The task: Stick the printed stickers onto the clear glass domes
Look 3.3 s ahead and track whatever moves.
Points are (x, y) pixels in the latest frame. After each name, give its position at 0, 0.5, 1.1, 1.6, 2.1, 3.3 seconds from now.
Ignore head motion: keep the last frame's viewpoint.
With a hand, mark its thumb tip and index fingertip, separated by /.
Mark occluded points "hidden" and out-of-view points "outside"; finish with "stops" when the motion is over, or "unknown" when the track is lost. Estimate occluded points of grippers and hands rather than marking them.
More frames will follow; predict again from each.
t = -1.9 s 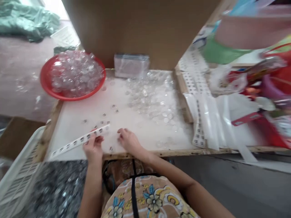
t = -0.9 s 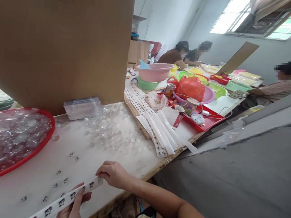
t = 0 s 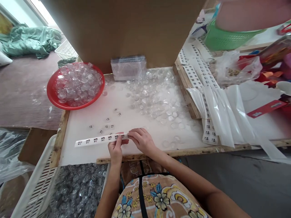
white strip of printed stickers: (105, 139) (106, 139) (104, 140) (105, 139) (112, 137) (112, 136)
clear glass dome: (129, 136) (146, 128) (133, 128) (131, 132) stops
clear glass dome: hidden hidden hidden (148, 126) (124, 136) (138, 132)
right hand: (130, 137)/(127, 136) (147, 127)/(147, 128) (136, 128)/(132, 124) (149, 127)/(145, 124) (127, 136)/(125, 137) (141, 130)/(139, 127)

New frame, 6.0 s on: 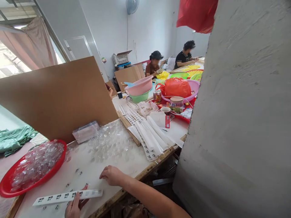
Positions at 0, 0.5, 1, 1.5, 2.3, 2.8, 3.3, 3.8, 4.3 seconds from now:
white strip of printed stickers: (68, 196) (63, 203) (66, 205) (72, 207) (72, 205) (69, 207) stops
clear glass dome: hidden hidden hidden hidden (80, 198) (108, 176) (106, 179) (107, 180) (105, 183)
left hand: (82, 191)/(84, 193) (82, 195)/(87, 196) (83, 196)/(90, 201) (81, 199)/(90, 203) (78, 200)/(86, 202) (72, 203)/(81, 205) stops
right hand: (102, 179)/(99, 181) (97, 197)/(94, 193) (97, 186)/(94, 186) (99, 188)/(98, 184) (85, 197)/(83, 198) (110, 173)/(113, 174) (109, 177)/(110, 178) (111, 178)/(110, 178) (110, 171)/(109, 171)

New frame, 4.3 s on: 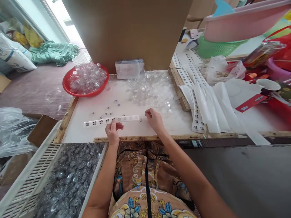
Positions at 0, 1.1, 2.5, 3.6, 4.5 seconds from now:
white strip of printed stickers: (112, 121) (123, 122) (129, 124) (131, 119) (140, 122)
left hand: (114, 120)/(119, 123) (125, 123)/(129, 128) (126, 123)/(129, 127) (130, 117)/(134, 124) (129, 117)/(132, 123)
right hand: (147, 114)/(145, 113) (145, 114)/(143, 115) (153, 115)/(151, 109) (134, 120)/(133, 120) (136, 120)/(136, 121)

